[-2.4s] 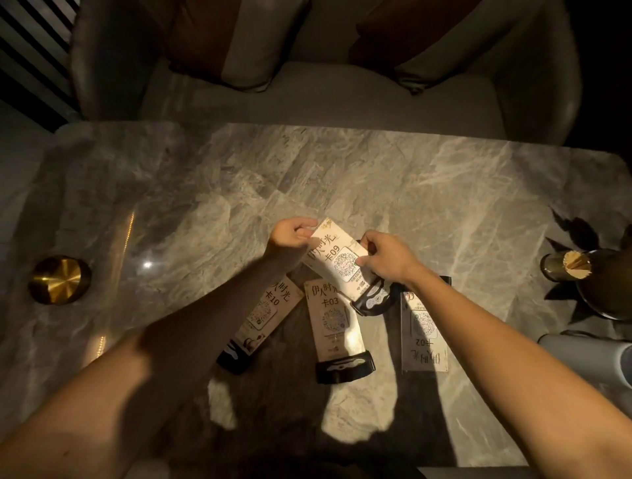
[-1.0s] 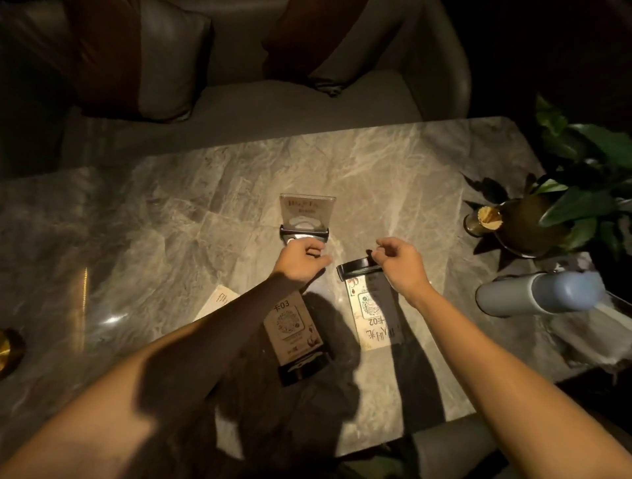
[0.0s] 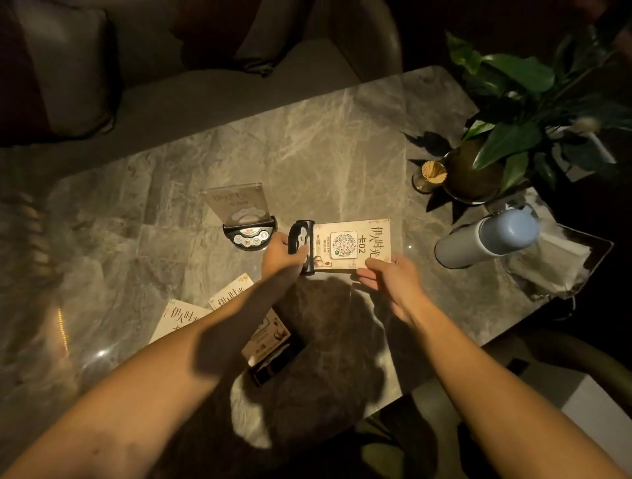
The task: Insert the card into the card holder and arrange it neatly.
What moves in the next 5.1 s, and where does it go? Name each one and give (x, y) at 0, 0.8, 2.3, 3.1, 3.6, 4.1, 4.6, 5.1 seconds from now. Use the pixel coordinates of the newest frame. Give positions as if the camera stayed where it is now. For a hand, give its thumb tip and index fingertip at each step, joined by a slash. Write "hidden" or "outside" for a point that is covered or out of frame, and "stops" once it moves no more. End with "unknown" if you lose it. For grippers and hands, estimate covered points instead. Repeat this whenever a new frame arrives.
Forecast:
acrylic card holder 02 with black base: (339, 246) (317, 224) (309, 230) stops
acrylic card holder 03 with black base: (259, 334) (259, 334) (251, 329) (241, 273) (248, 280) stops
acrylic card holder 10 with black base: (178, 322) (178, 322) (178, 322) (178, 322) (178, 322) (162, 360) (157, 360) (116, 312)
left hand: (306, 247)/(296, 245) (298, 216)/(297, 215) (229, 342)/(223, 358) (220, 283)/(218, 278) (225, 288)/(221, 278) (162, 326)/(154, 316) (156, 344)/(151, 334) (116, 306)/(111, 303)
right hand: (367, 265)/(368, 257) (339, 211)/(337, 208) (262, 323)/(264, 324) (263, 269)/(258, 263) (268, 273)/(268, 269) (223, 335)/(224, 332) (183, 352)/(188, 347) (161, 291)/(146, 286)

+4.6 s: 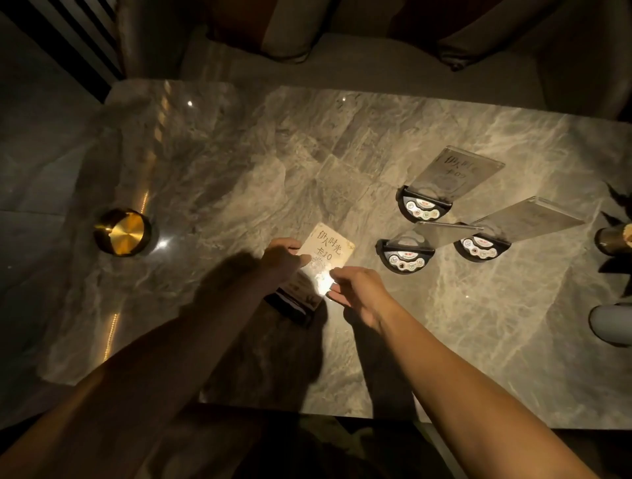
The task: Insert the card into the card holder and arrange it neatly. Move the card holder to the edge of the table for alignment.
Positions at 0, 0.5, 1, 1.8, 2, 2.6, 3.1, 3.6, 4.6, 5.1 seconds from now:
acrylic card holder 09 with black base: (444, 185) (444, 185) (444, 185) (444, 185) (449, 190) (431, 192) stops
acrylic card holder 02 with black base: (512, 227) (512, 227) (512, 227) (512, 227) (512, 227) (527, 228) (526, 227) (583, 206) outside outside
acrylic card holder 10 with black base: (314, 271) (331, 215) (336, 215) (344, 196) stops
left hand: (306, 258)/(301, 248) (313, 209)/(311, 205) (320, 208)/(322, 198) (425, 177)/(413, 160) (504, 184)/(497, 148) (468, 167)/(472, 159) (531, 198)/(529, 193) (591, 170)/(599, 172) outside outside
right hand: (332, 276)/(330, 274) (358, 216)/(355, 205) (361, 212)/(357, 203) (519, 180)/(512, 163) (534, 196)/(536, 166) (570, 221)/(555, 217) (561, 222)/(554, 218) outside/(622, 190) outside outside

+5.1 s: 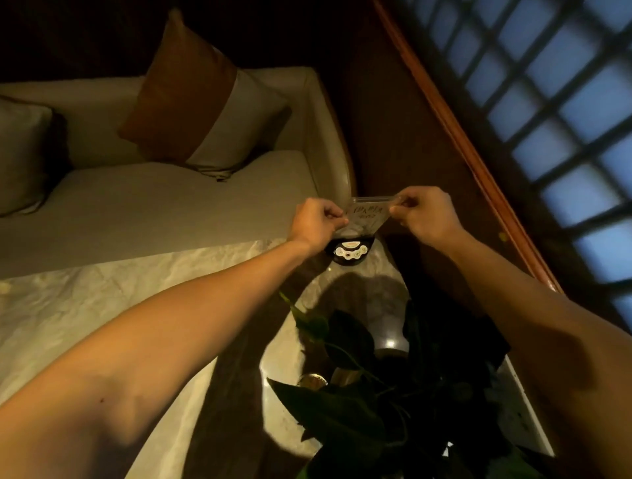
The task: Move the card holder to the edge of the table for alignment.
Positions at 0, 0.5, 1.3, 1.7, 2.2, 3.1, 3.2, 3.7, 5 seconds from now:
acrylic card holder 09 with black base: (41, 417) (41, 417) (41, 417) (41, 417) (41, 417) (41, 417) (41, 417) (41, 417) (161, 319)
acrylic card holder 02 with black base: (359, 227) (365, 227) (363, 226) (362, 224) (363, 222) (355, 240) (355, 240) (355, 240) hidden
left hand: (346, 222)/(345, 220) (351, 222)/(351, 222) (343, 220)/(345, 214) (342, 217)/(346, 212) (344, 215)/(346, 211) (235, 247)/(227, 220) (118, 293)/(123, 246) outside (65, 323)/(60, 327)
right hand: (395, 207)/(390, 204) (399, 207)/(394, 204) (396, 206)/(389, 204) (396, 204)/(390, 199) (394, 205)/(389, 200) (291, 207)/(320, 179) (189, 242)/(237, 199) outside (148, 307)/(141, 310)

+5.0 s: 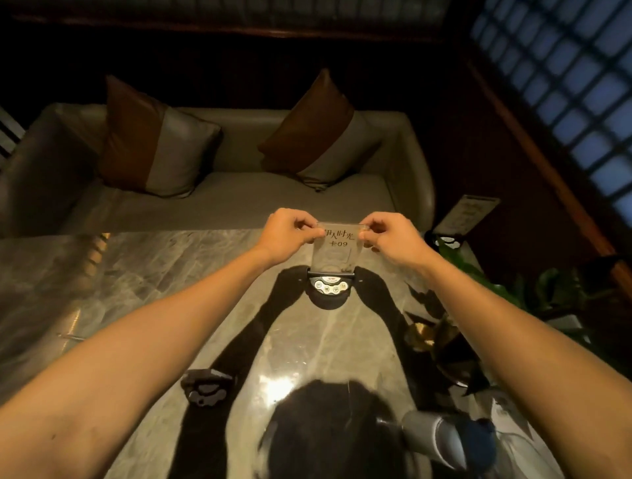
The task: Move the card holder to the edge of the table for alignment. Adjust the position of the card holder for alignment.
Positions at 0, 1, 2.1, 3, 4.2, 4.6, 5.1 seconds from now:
acrylic card holder 09 with black base: (334, 259) (415, 222) (422, 221) (426, 218) (418, 223) stops
acrylic card holder 03 with black base: (206, 385) (206, 385) (206, 385) (206, 385) (206, 385) (206, 385) (213, 371)
left hand: (328, 231)/(327, 232) (417, 200)/(412, 199) (422, 203)/(418, 202) (426, 200)/(413, 192) (217, 288)/(210, 266) (175, 362)/(174, 335) (177, 373)/(177, 372)
right hand: (367, 232)/(363, 233) (447, 200)/(442, 199) (454, 199)/(448, 196) (449, 195)/(450, 180) (231, 293)/(255, 246) (186, 382)/(209, 322) (221, 368)/(218, 369)

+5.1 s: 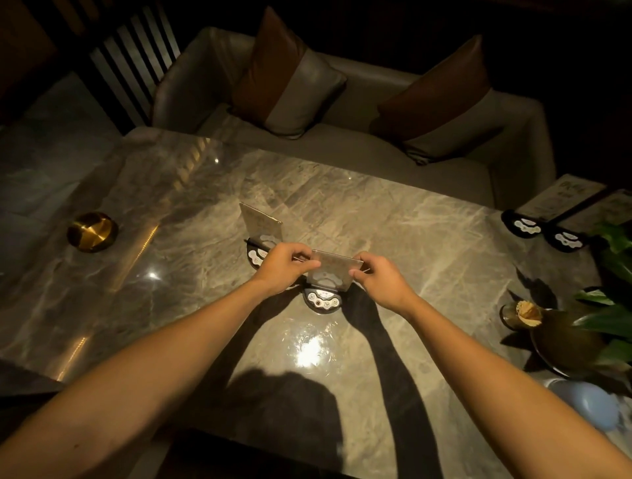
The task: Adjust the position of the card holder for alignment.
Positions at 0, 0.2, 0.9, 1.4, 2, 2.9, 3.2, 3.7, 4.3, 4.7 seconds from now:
acrylic card holder 03 with black base: (327, 281) (339, 271) (451, 188) (497, 184) (508, 190) (508, 193) (509, 193) (508, 192) (509, 191) (517, 187)
left hand: (317, 265)/(315, 265) (332, 247)/(332, 249) (457, 159)/(456, 161) (502, 164)/(501, 164) (512, 174)/(516, 170) (514, 178)/(515, 175) (513, 177)/(513, 174) (510, 177)/(512, 174) (510, 177)/(511, 174) (528, 165)/(515, 156)
right hand: (353, 273)/(351, 273) (367, 256)/(363, 257) (492, 171)/(494, 165) (537, 163)/(537, 165) (545, 176)/(538, 177) (549, 177)/(542, 177) (546, 177)/(540, 175) (545, 176)/(538, 175) (546, 177)/(539, 176) (561, 171)/(560, 155)

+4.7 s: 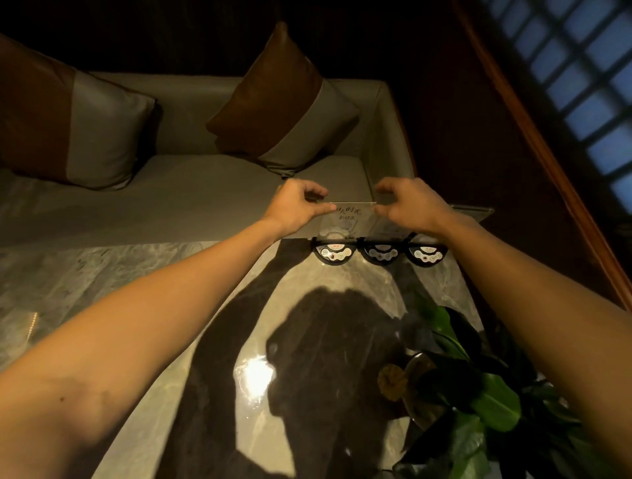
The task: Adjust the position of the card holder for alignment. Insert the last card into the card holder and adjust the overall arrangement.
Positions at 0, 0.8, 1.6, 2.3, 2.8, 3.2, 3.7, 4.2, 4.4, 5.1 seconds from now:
acrylic card holder 10 with black base: hidden (8, 435) (8, 435) (95, 382) (219, 286) (274, 240) (289, 236) (290, 233) (288, 231) (287, 228)
left hand: (337, 209)/(326, 194) (31, 304)/(33, 241) outside (6, 398)/(13, 392) (182, 271)/(188, 263) (254, 222)/(256, 215) (277, 222)/(278, 216) (278, 219)/(278, 213) (278, 217)/(279, 210) (283, 224)/(280, 208)
right hand: (375, 207)/(374, 182) (110, 299)/(168, 204) outside (81, 379)/(80, 390) (228, 265)/(226, 263) (295, 214)/(296, 215) (312, 214)/(315, 215) (314, 211)/(314, 210) (311, 210)/(312, 208) (323, 213)/(321, 189)

